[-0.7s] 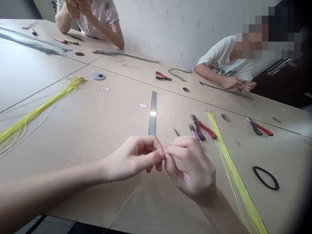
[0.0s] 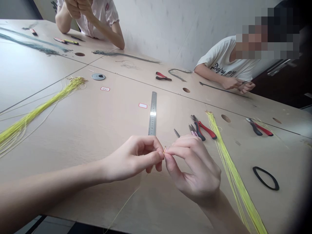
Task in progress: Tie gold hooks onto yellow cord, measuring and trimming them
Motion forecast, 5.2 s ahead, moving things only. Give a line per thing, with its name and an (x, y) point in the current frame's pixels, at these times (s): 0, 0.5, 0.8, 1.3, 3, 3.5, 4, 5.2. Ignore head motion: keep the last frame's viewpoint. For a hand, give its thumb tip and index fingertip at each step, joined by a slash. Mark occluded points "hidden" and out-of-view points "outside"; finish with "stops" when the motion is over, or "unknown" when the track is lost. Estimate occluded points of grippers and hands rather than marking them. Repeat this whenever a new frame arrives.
steel ruler: (153, 118) (153, 118) (153, 118) (140, 137) hidden hidden (221, 137) (215, 149)
yellow cord with gold hook: (164, 152) (163, 150) (147, 121) (145, 125) (151, 129) (151, 136) (155, 142) (157, 143)
left hand: (168, 155)/(161, 163) (162, 152)/(161, 159) (147, 120)/(144, 130) (146, 123)/(145, 129) (150, 129)/(146, 136) (151, 134)/(147, 145) (158, 142)/(152, 155) (158, 142)/(154, 155)
right hand: (169, 152)/(167, 158) (168, 148)/(166, 155) (158, 154)/(149, 147) (139, 173)/(131, 155) unknown

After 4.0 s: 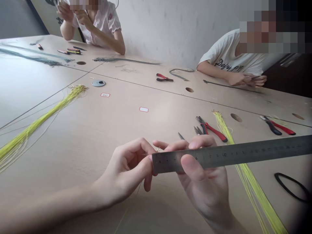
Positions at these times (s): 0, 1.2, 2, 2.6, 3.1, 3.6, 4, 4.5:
steel ruler: (234, 154) hidden hidden (221, 170) stops
yellow cord with gold hook: (155, 153) (157, 156) (159, 158) (159, 160) stops
left hand: (159, 153)/(152, 168) (158, 154)/(154, 169) (158, 158)/(154, 173) (158, 161)/(153, 174) (159, 160)/(154, 174) (159, 161)/(152, 175) stops
right hand: (186, 155)/(196, 152) (203, 164)/(207, 162) (201, 166)/(208, 160) stops

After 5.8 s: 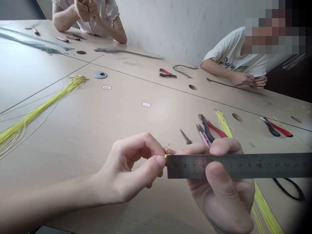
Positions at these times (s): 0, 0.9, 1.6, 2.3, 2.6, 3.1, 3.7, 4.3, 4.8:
right hand: (214, 160)/(224, 157) (214, 162)/(221, 157) (216, 162)/(224, 157) (213, 162)/(220, 156) (212, 161)/(220, 155) (214, 161)/(221, 157) (212, 159)/(217, 154) (212, 160)/(220, 154) (213, 161)/(220, 155)

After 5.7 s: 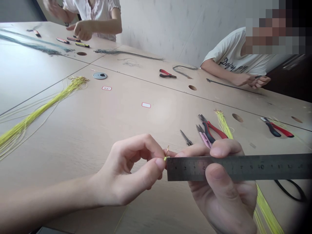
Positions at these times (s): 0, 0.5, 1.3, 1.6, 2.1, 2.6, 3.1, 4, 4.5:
steel ruler: (243, 168) (243, 168) (248, 165) (217, 121) (266, 173) (251, 172) (251, 171) (252, 172) (254, 172)
right hand: (213, 165)/(222, 159) (214, 163)/(221, 157) (224, 155)/(222, 153) (187, 134)/(181, 140) (206, 160)/(224, 161) (201, 160)/(218, 162) (201, 159)/(221, 162) (205, 162)/(221, 160) (205, 162)/(222, 161)

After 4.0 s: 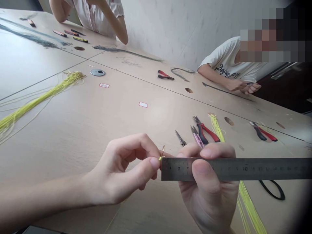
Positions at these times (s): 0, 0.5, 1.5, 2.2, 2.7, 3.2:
steel ruler: (238, 169) (239, 169) (239, 169) (239, 169) (240, 169) (200, 137)
yellow cord with gold hook: (160, 158) (160, 158) (160, 159) (160, 159) (159, 159) (157, 150)
left hand: (161, 160)/(152, 174) (161, 159)/(152, 173) (162, 157)/(154, 172) (162, 159)/(152, 174) (161, 158)/(151, 172) (156, 149)/(151, 162)
right hand: (197, 159)/(211, 158) (197, 159)/(212, 159) (196, 161)/(209, 159) (198, 159)/(209, 159) (197, 161)/(209, 160) (164, 142)/(163, 151)

